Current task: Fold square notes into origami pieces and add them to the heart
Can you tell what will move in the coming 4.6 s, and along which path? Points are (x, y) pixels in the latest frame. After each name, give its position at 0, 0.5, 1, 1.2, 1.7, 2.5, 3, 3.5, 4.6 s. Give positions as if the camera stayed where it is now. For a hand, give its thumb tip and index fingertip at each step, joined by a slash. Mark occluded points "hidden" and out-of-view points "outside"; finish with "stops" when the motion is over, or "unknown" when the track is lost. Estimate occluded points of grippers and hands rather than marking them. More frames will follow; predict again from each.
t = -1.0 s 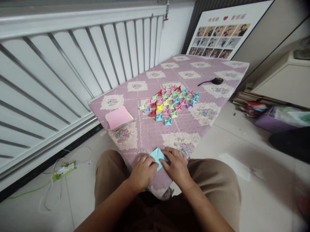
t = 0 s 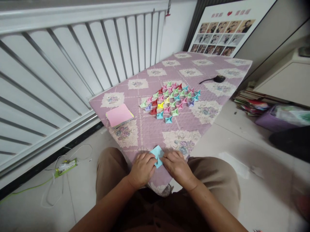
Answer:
left hand: (154, 166)/(158, 162) (153, 168)/(160, 163) (155, 178)/(159, 164) (155, 178)/(159, 165) (156, 178)/(159, 165) (153, 156)/(152, 152) (152, 156)/(153, 152) (152, 156)/(154, 152) (153, 155)/(157, 153)
right hand: (163, 161)/(160, 159) (165, 164)/(158, 160) (168, 168)/(163, 160) (168, 168)/(164, 160) (164, 156)/(163, 152) (161, 157)/(163, 151) (162, 158)/(163, 154) (162, 158)/(163, 154) (160, 157)/(159, 158)

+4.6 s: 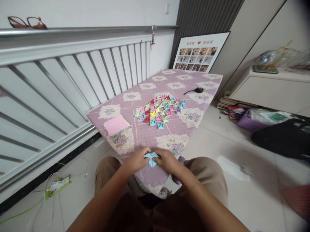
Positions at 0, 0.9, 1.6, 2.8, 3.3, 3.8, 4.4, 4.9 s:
left hand: (148, 158)/(151, 155) (148, 166)/(149, 166) (147, 161)/(145, 164) (148, 161)/(144, 162) (147, 161)/(144, 162) (145, 163)/(143, 163) (143, 162)/(143, 162) (151, 164)/(153, 164)
right hand: (155, 159)/(154, 159) (155, 165)/(154, 165) (158, 159)/(162, 163) (155, 159)/(153, 161) (152, 157)/(153, 160) (153, 158)/(154, 159) (153, 154)/(156, 156) (154, 154)/(155, 155)

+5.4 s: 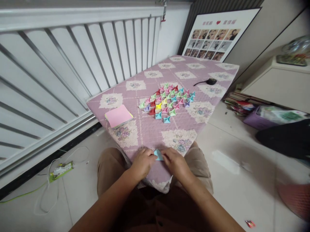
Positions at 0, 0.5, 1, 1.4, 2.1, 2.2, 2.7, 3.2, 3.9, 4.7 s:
light blue origami paper: (158, 155) (156, 155) (156, 153) (155, 149) (158, 148) (159, 148) (161, 155) (162, 156) (160, 156) (160, 158)
left hand: (155, 159)/(157, 159) (152, 159)/(156, 157) (153, 156)/(155, 157) (149, 153)/(152, 145) (158, 157)/(156, 157) (158, 157)/(156, 157) (158, 161)/(157, 162) (159, 162)/(156, 160) (155, 160)/(156, 160) (162, 160)/(161, 161)
right hand: (163, 154)/(160, 156) (160, 161)/(158, 156) (158, 157)/(159, 159) (160, 150)/(160, 153) (161, 151)/(162, 154) (162, 152)/(161, 154) (164, 155)/(163, 158) (166, 153)/(165, 156) (166, 155)/(164, 158) (163, 160)/(166, 164)

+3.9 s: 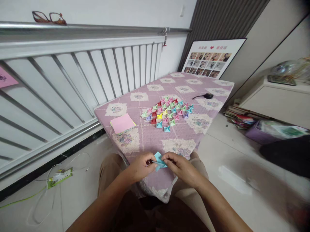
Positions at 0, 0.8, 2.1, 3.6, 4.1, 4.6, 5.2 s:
light blue origami paper: (159, 161) (160, 163) (158, 160) (151, 154) (152, 156) (154, 164) (155, 163)
left hand: (155, 164)/(156, 165) (161, 164)/(160, 166) (158, 160)/(156, 164) (153, 157)/(152, 157) (154, 158)/(153, 158) (153, 166)/(158, 169) (152, 163)/(155, 172)
right hand: (165, 160)/(163, 163) (163, 164)/(165, 168) (164, 157)/(162, 159) (163, 159)/(164, 163) (167, 156)/(166, 157) (163, 166)/(157, 164) (163, 166)/(163, 168)

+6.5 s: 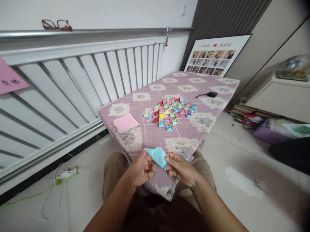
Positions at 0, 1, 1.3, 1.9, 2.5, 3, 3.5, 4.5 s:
left hand: (146, 148)/(157, 162) (158, 155)/(157, 160) (160, 156)/(157, 161) (160, 158)/(159, 160) (159, 157)/(154, 141) (161, 160)/(163, 160) (161, 164)/(163, 165) (157, 160)/(157, 159)
right hand: (164, 157)/(165, 162) (165, 154)/(166, 159) (166, 155)/(166, 158) (166, 157)/(168, 159) (163, 154)/(165, 157) (164, 152)/(163, 149) (164, 150)/(167, 157) (160, 154)/(159, 155)

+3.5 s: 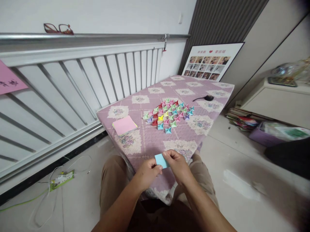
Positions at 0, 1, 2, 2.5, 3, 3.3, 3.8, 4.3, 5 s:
left hand: (160, 167)/(161, 168) (155, 163)/(156, 162) (154, 163)/(154, 163) (154, 164)/(154, 165) (153, 169)/(154, 166) (154, 174)/(157, 168) (152, 173)/(157, 169) (155, 165)/(153, 161) (155, 166)/(155, 167)
right hand: (163, 152)/(166, 159) (159, 157)/(158, 158) (162, 164)/(162, 165) (162, 167)/(163, 168) (163, 170)/(160, 168) (167, 174)/(160, 167) (161, 165)/(164, 167) (162, 166)/(163, 161) (161, 167)/(162, 163)

